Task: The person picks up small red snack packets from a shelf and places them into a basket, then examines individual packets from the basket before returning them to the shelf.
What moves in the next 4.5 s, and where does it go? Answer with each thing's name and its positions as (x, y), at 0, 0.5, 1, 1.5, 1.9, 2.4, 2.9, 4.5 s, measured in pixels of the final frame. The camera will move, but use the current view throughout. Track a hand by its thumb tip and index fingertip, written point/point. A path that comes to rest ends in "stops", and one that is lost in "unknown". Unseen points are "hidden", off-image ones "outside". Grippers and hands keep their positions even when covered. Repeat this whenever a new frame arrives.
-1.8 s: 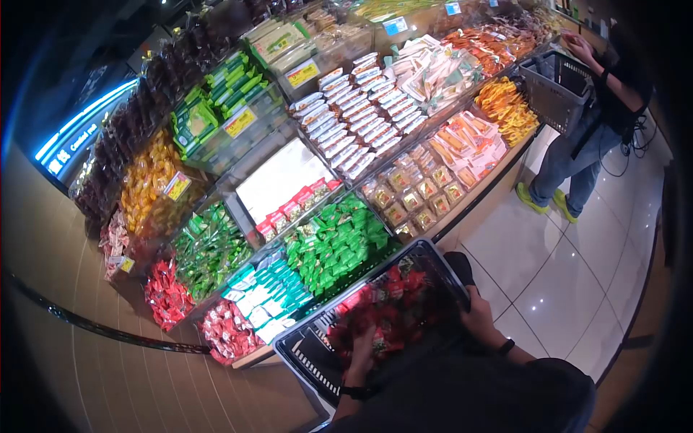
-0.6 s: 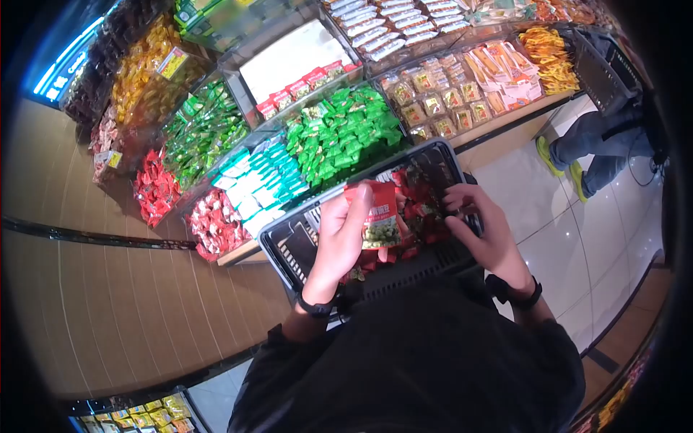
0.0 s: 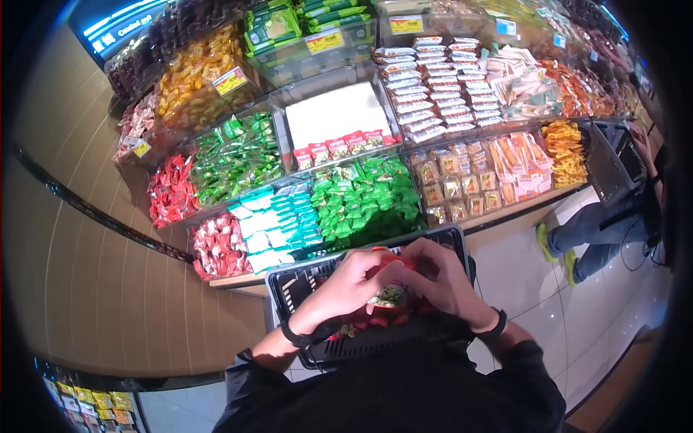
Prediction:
red green-pea snack packet: (390, 284) (375, 102) (381, 131) (377, 141) (376, 144) (376, 142) (384, 143) (380, 136)
left hand: (399, 266)/(402, 266) (334, 132)/(348, 127) (346, 143)/(375, 138) (345, 145)/(376, 142) (337, 146)/(364, 142) (333, 154)/(357, 149) (322, 144)/(349, 136) (325, 320)/(319, 301)
right hand: (399, 275)/(406, 263) (382, 93)/(386, 89) (379, 121)/(380, 119) (375, 131)/(373, 130) (377, 139)/(369, 138) (379, 136)/(377, 138) (381, 136)/(379, 138) (498, 268)/(502, 265)

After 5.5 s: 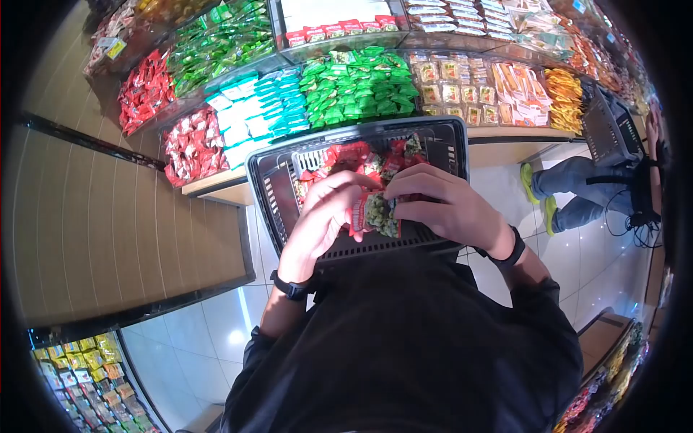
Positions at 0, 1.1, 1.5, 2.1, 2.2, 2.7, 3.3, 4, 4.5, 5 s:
red green-pea snack packet: (375, 215) (308, 117) (290, 21) (291, 38) stops
red green-pea snack packet: hidden hidden hidden hidden hidden hidden hidden (363, 175) (402, 167) (378, 159)
left hand: (348, 182)/(375, 182) (302, 139)/(296, 130) (279, 170)/(274, 162) (276, 174)/(274, 166) (276, 177)/(274, 169) (307, 208)/(303, 194) (353, 196)/(339, 151) (355, 195)/(351, 166) (364, 165)/(375, 162) (364, 171)/(361, 161)
right hand: (404, 212)/(399, 207) (306, 122)/(308, 111) (291, 21)/(296, 22) (299, 41)/(299, 37) (301, 39)/(300, 33) (347, 123)/(346, 112) (366, 188)/(368, 149) (355, 192)/(359, 168) (394, 163)/(392, 145) (375, 178)/(370, 154)

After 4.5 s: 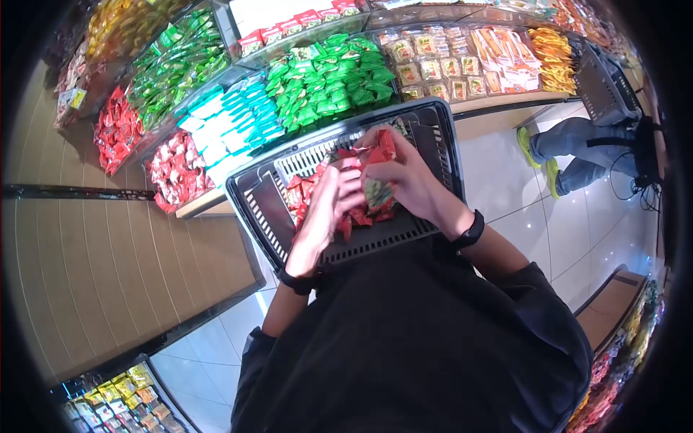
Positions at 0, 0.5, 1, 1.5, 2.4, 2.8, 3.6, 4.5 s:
red green-pea snack packet: (378, 173) (347, 171) (314, 179) (274, 160) (257, 26) (265, 34) stops
red green-pea snack packet: hidden (319, 180) (293, 181) (263, 183) (293, 191) (298, 185) (321, 180) (334, 201)
red green-pea snack packet: hidden (311, 199) (284, 201) (254, 204) (272, 192) (276, 182) (297, 200) (275, 209)
left hand: (341, 173)/(354, 164) (337, 185)/(333, 171) (338, 207)/(337, 192) (288, 183)/(275, 181) (298, 177)/(291, 172) (302, 170)/(296, 164) (311, 201)/(305, 138) (304, 189)/(306, 197)
right hand: (369, 170)/(364, 149) (350, 191)/(340, 165) (317, 176)/(307, 151) (296, 133)/(305, 146) (265, 13)/(269, 16) (269, 30)/(273, 28) (304, 171)/(308, 160) (331, 194)/(334, 175)

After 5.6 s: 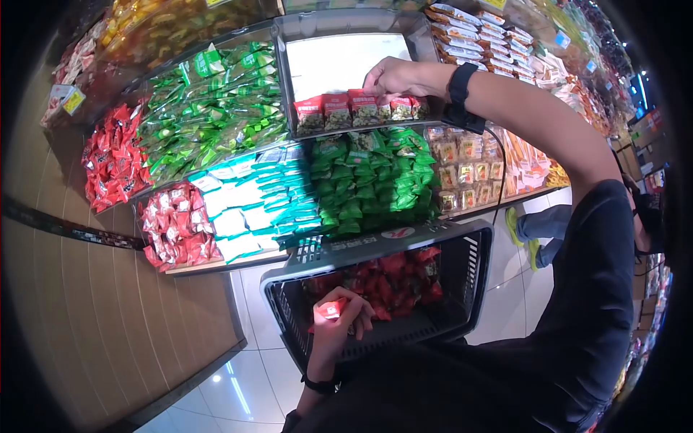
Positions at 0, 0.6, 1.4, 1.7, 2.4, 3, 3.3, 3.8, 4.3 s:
red green-pea snack packet: (332, 310) (339, 310) (416, 326) (413, 314) (390, 233) (387, 102) (385, 107) hidden hidden
left hand: (358, 299)/(360, 304) (364, 297)/(364, 298) (426, 341)/(419, 314) (406, 333)/(413, 314) (364, 293)/(386, 300) (372, 297)/(383, 297) (368, 301)/(375, 297) (362, 317)/(351, 295) (376, 288)/(357, 257)
right hand: (368, 93)/(366, 94) (361, 85)/(366, 74) (427, 304)/(428, 297) (423, 293)/(428, 287) (406, 196)/(414, 195) (392, 91)/(388, 91) (383, 96)/(387, 90) (431, 293)/(431, 280) (398, 276)/(393, 249)

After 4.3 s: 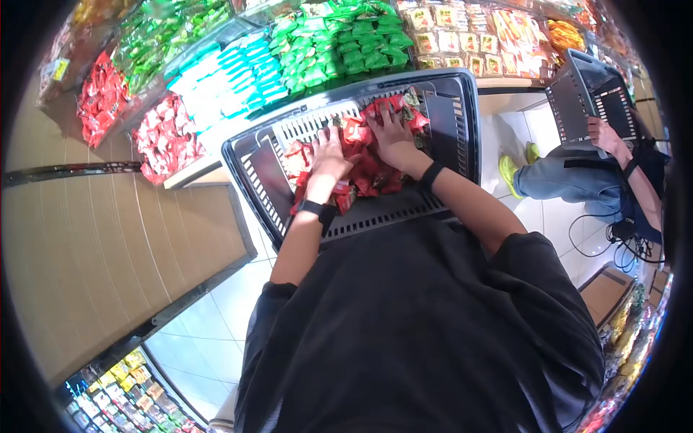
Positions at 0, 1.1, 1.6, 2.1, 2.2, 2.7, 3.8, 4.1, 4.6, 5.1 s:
dark plastic shopping basket: (355, 158) (371, 144) (377, 143) (375, 146) (375, 147) (382, 153) (374, 142) (367, 146) stops
left hand: (356, 157)/(333, 126) (261, 190)/(241, 190) (272, 186)/(252, 182) unknown
right hand: (381, 145)/(372, 116) (470, 161)/(476, 146) (467, 170)/(473, 154) unknown

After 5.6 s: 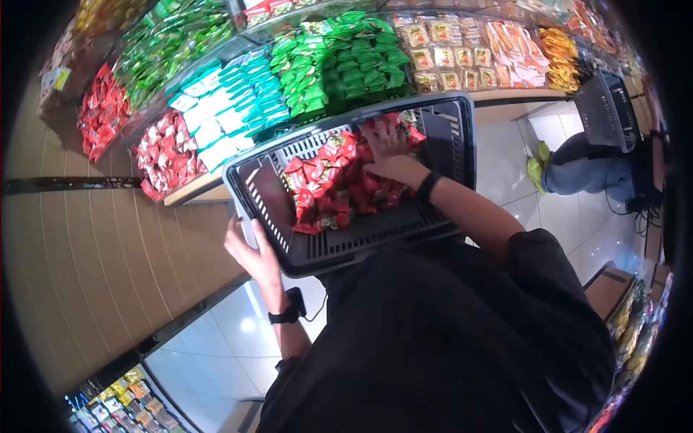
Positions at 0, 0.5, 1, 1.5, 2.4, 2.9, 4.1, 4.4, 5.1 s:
red green-pea snack packet: hidden hidden hidden hidden (430, 182) (388, 158) (401, 172) (409, 151) (347, 7)
left hand: (249, 223)/(239, 223) (343, 164)/(323, 139) (357, 157)/(335, 141) (369, 158)/(339, 142) (354, 141)/(375, 137) (371, 164)/(364, 154) (375, 212)/(402, 202) (402, 180)/(374, 129) (314, 136)/(319, 128)
right hand: (366, 164)/(364, 122) (369, 166)/(360, 143) (377, 154)/(392, 127) (374, 172)/(381, 146) (426, 177)/(412, 150) (395, 145)/(383, 136) (449, 157)/(428, 139) (427, 151)/(419, 131) outside

